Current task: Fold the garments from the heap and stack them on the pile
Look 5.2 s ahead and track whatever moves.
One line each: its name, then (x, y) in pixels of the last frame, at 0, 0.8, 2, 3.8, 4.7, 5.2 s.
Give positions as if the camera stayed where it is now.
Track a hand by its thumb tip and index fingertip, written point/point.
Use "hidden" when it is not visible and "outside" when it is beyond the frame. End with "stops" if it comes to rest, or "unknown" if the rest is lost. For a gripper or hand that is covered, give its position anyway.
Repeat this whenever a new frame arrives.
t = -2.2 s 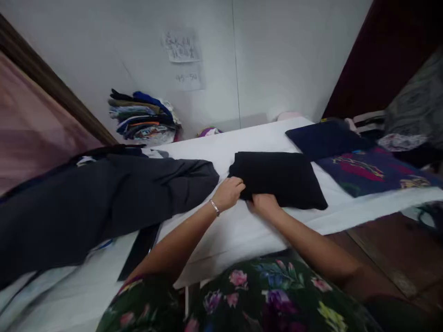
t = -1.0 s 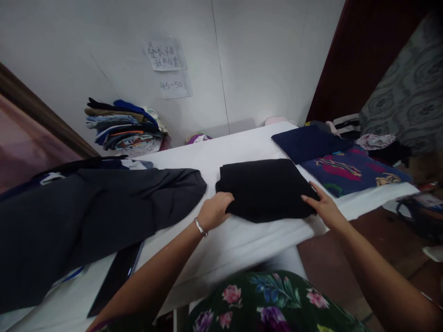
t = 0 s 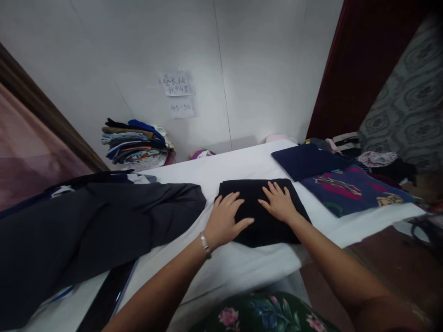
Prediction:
folded black garment: (262, 211) (262, 211) (262, 228) (234, 250) (267, 218) (275, 209)
left hand: (251, 220)/(245, 202) (254, 197)/(243, 188) (228, 241)/(250, 255) (203, 253)/(201, 252) (249, 194)/(250, 181) (256, 184)/(261, 172)
right hand: (260, 201)/(262, 188) (270, 189)/(275, 181) (300, 217)/(294, 217) (257, 197)/(248, 211) (299, 195)/(291, 200) (306, 199)/(300, 199)

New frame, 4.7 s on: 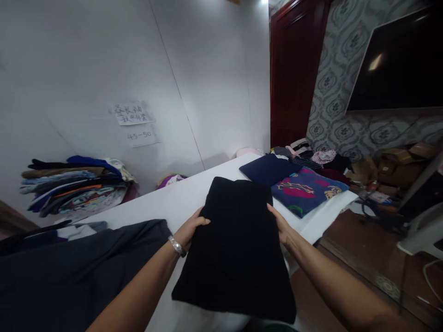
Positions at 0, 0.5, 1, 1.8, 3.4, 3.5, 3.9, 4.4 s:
folded black garment: (237, 242) (245, 226) (291, 174) (304, 181) hidden hidden hidden hidden
dark grey jacket: (66, 277) (66, 277) (66, 277) (66, 277) (66, 277) (66, 277) outside outside
left hand: (211, 222)/(214, 206) (220, 208)/(226, 193) (256, 158)/(250, 152) (267, 201)/(264, 198) (94, 311)/(97, 295) (61, 330)/(62, 312) outside outside

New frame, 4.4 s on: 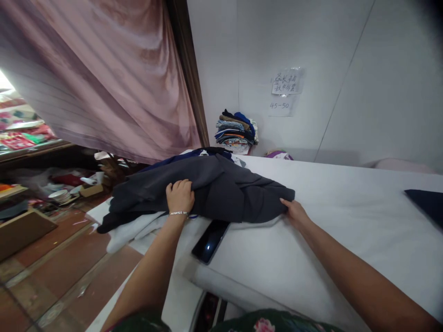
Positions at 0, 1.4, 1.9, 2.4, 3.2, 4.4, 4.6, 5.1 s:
dark grey jacket: (202, 189) (353, 246) (323, 200) (304, 213) (293, 214) (329, 255) (321, 248) (310, 247)
left hand: (192, 192)/(193, 182) (326, 203)/(313, 199) (306, 148)/(299, 144) (289, 197)/(278, 184) (237, 187)/(232, 185) (255, 213)/(247, 216) (264, 194)/(258, 193) (268, 181)/(260, 180)
right hand: (277, 199)/(278, 199) (428, 261)/(431, 251) (412, 168)/(433, 151) (325, 202)/(332, 192) outside outside (379, 288)/(360, 271) (322, 244)/(321, 226)

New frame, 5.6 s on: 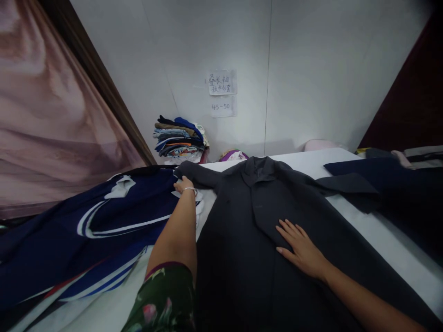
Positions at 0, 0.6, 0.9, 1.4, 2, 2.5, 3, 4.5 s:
dark grey jacket: (267, 244) (271, 242) (269, 241) (269, 241) (276, 239) (278, 237) (278, 236) (274, 236)
left hand: (187, 171)/(181, 171) (229, 167)/(230, 166) (224, 181)/(223, 179) (250, 199)/(247, 190) (263, 218)/(261, 206) unknown
right hand: (279, 248)/(274, 227) (280, 247)/(274, 227) (279, 246)/(274, 226) (278, 247)/(274, 226) (347, 195)/(345, 182) (387, 152)/(379, 149) (363, 174)/(355, 177) (327, 177)/(324, 174)

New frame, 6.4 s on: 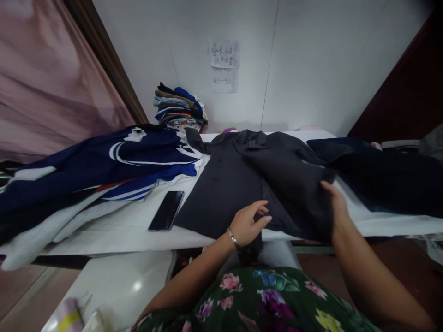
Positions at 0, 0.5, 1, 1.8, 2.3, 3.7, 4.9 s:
dark grey jacket: (253, 184) (256, 187) (262, 185) (256, 177) (258, 190) (248, 184) (247, 188)
left hand: (270, 220)/(270, 205) (237, 244)/(248, 230) (202, 142)/(198, 137) (222, 213)/(230, 212) (212, 236)/(222, 236) (216, 138)/(213, 140) (238, 167)/(235, 162)
right hand: (318, 186)/(306, 183) (347, 192)/(333, 189) (346, 161)/(347, 159) (302, 222)/(287, 218) (308, 246)/(296, 253) (251, 182)/(249, 171) (251, 181)/(250, 173)

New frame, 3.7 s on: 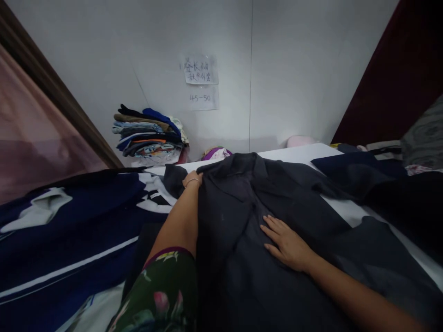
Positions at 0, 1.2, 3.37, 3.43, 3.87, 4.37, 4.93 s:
dark grey jacket: (256, 235) (262, 257) (272, 254) (276, 261) (283, 283) (264, 265) (255, 253)
left hand: (203, 171)/(198, 173) (242, 224)/(235, 210) outside/(290, 304) (294, 323)/(286, 296) (272, 229)/(279, 238) (269, 238)/(268, 235) (275, 250)/(272, 239)
right hand: (266, 246)/(259, 224) (265, 244)/(260, 225) (386, 234)/(376, 225) (397, 238)/(385, 229) outside (286, 236)/(280, 227) (257, 170)/(256, 172)

